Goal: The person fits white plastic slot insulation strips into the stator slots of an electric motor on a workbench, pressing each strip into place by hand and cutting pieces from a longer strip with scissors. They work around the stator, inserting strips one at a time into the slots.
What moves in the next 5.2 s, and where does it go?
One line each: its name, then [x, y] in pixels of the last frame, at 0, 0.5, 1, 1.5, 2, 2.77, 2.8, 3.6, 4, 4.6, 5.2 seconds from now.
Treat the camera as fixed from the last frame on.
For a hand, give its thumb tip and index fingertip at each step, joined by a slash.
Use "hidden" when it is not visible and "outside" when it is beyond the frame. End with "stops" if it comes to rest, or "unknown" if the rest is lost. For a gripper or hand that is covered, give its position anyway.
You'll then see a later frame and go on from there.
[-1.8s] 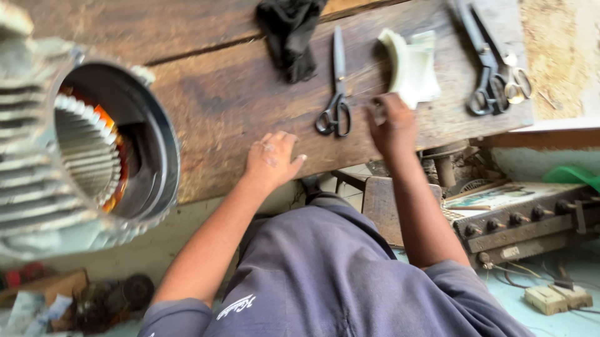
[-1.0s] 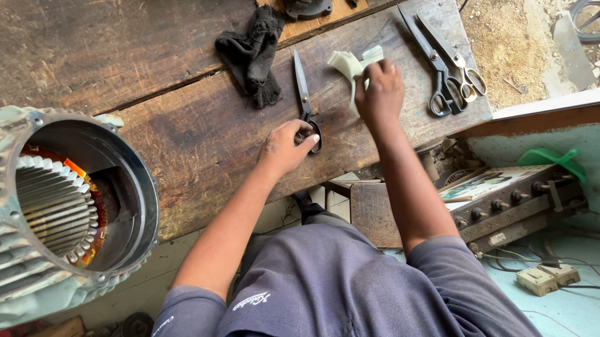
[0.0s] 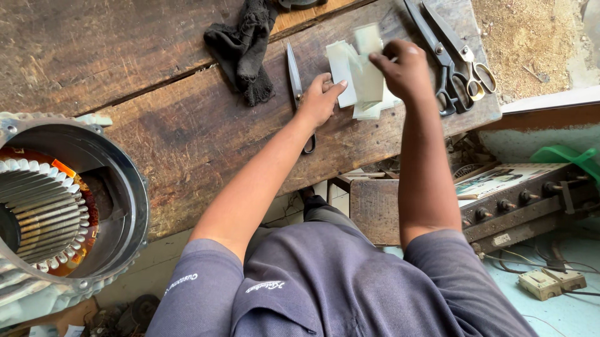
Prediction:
stack of white insulation strips: [354, 82] [359, 74] [351, 74] [351, 74] [356, 80] [347, 77] [347, 77] [345, 72] stops
single white insulation strip: [369, 64] [349, 86] [351, 102] [296, 130] [304, 140] [313, 139] [314, 139] [258, 161] [210, 228] [190, 270] [213, 202]
left hand: [357, 71]/[337, 61] [349, 70]/[355, 73] [333, 73]/[339, 77] [298, 93]/[301, 86] [343, 94]/[337, 78] [354, 81]/[336, 82] [355, 81]/[338, 82] [230, 131]/[246, 134] [200, 228]/[203, 221] [186, 260]/[185, 257] [202, 194]/[198, 193]
right hand: [363, 52]/[375, 51] [345, 73]/[359, 72] [352, 90]/[363, 95] [324, 103]/[345, 96] [355, 94]/[401, 47] [352, 84]/[353, 64] [352, 83]/[352, 64] [267, 185]/[266, 160] [230, 242]/[206, 237] [197, 286]/[165, 278] [216, 223]/[188, 206]

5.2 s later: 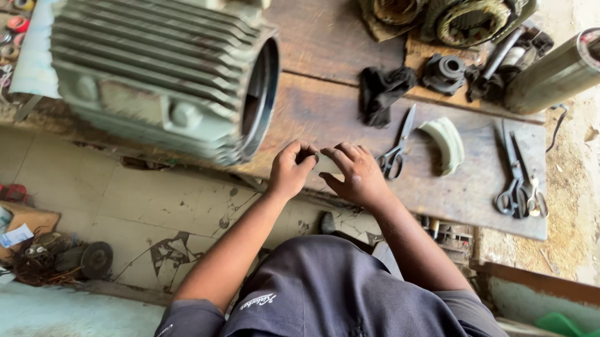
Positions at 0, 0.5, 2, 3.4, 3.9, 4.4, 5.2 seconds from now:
single white insulation strip: [327, 163] [351, 144] [338, 170] [324, 174] [322, 179] [322, 179] [335, 168]
left hand: [314, 156]/[313, 154] [331, 146]/[332, 142] [328, 160]/[330, 158] [316, 163]/[316, 160] [312, 168]/[314, 165] [313, 172]/[314, 170] [323, 166]/[323, 164]
right hand: [324, 177]/[323, 150] [352, 154]/[350, 131] [332, 180]/[341, 154] [315, 184]/[323, 159] [312, 186]/[319, 165] [309, 185]/[317, 165] [329, 177]/[333, 152]

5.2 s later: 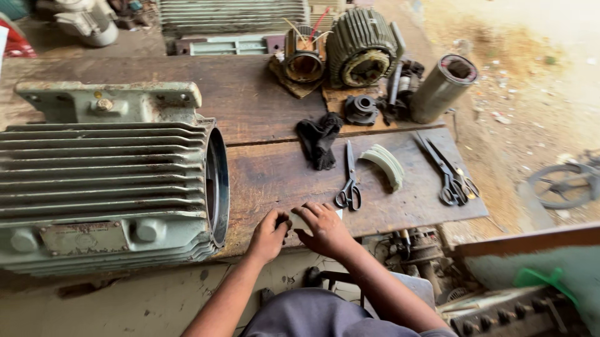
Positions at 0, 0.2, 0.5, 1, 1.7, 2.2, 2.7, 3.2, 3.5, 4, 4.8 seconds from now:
single white insulation strip: [301, 222] [306, 216] [311, 212] [317, 209] [313, 189] [322, 203] [322, 209] [316, 212] [314, 216] [307, 216] [278, 241]
left hand: [288, 223]/[287, 221] [292, 218]/[291, 215] [296, 212]/[293, 212] [297, 209]/[297, 207] [289, 204]/[286, 202] [308, 212]/[302, 203] [303, 211]/[302, 209] [295, 215]/[296, 213] [297, 217]/[295, 214] [291, 215]/[291, 215] [268, 241]/[268, 239]
right hand: [299, 234]/[295, 209] [305, 227]/[300, 204] [313, 224]/[305, 202] [322, 221]/[315, 198] [337, 188]/[355, 160] [336, 197]/[331, 192] [328, 219]/[323, 197] [321, 226]/[313, 202] [319, 228]/[313, 205] [312, 229]/[307, 209] [276, 257]/[273, 235]

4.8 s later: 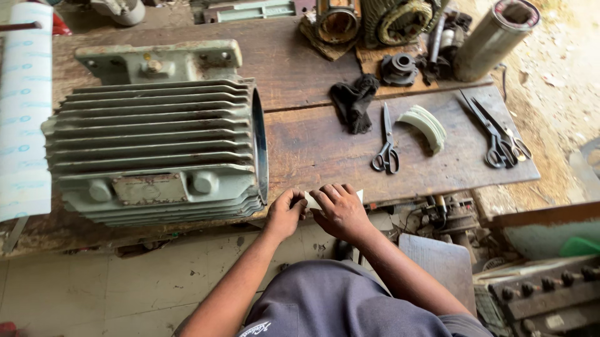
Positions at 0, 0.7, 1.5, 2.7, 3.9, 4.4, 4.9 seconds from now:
single white insulation strip: [316, 200] [341, 181] [348, 184] [338, 186] [337, 180] [327, 186] [319, 188]
left hand: [305, 201]/[305, 200] [325, 187]/[325, 185] [326, 183]/[325, 181] [322, 191]/[320, 190] [319, 185]/[318, 184] [308, 189]/[306, 186] [301, 193]/[300, 189]
right hand: [315, 213]/[312, 192] [346, 189]/[344, 170] [354, 197]/[351, 173] [344, 201]/[340, 180] [343, 191]/[336, 169] [332, 196]/[325, 176] [323, 197]/[316, 180]

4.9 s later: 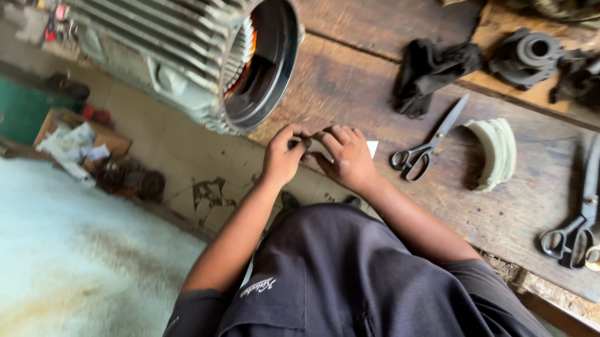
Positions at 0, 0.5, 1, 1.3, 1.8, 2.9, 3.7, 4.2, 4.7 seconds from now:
single white insulation strip: [322, 147] [314, 147] [302, 151] [296, 159] [315, 177] [307, 139] [302, 124] [299, 82] [298, 80]
left hand: [307, 142]/[307, 137] [300, 156]/[302, 137] [290, 155]/[290, 149] [287, 156]/[287, 151] [310, 165]/[311, 159] [296, 148]/[297, 134] [291, 127]/[289, 118] [288, 146]/[280, 132] [286, 153]/[278, 136]
right hand: [317, 158]/[317, 137] [308, 159]/[312, 137] [298, 162]/[298, 140] [291, 174]/[292, 149] [302, 187]/[309, 165] [301, 150]/[305, 132] [294, 128]/[297, 115] [250, 77]/[248, 58] [248, 68]/[253, 60]

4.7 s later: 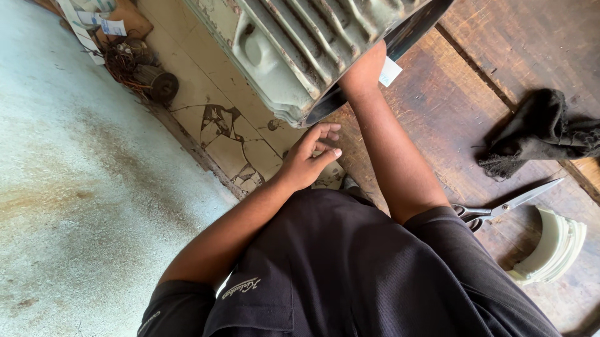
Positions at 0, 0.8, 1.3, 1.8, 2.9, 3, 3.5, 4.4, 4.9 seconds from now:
single white insulation strip: [388, 71] hidden hidden hidden [339, 28] stops
left hand: [339, 153]/[338, 128] [335, 160]/[334, 135] [337, 161]/[336, 137] [339, 164]/[339, 142] [345, 147]/[339, 116] [345, 145]/[338, 114] [341, 142]/[333, 117] [347, 145]/[338, 115] [347, 146]/[337, 120]
right hand: [339, 31]/[348, 21] [337, 61]/[340, 37] [345, 56]/[346, 39] [336, 44]/[335, 33] [344, 50]/[344, 37] [343, 48]/[344, 38] [335, 40]/[342, 26] [352, 32]/[358, 26] [345, 21]/[352, 15]

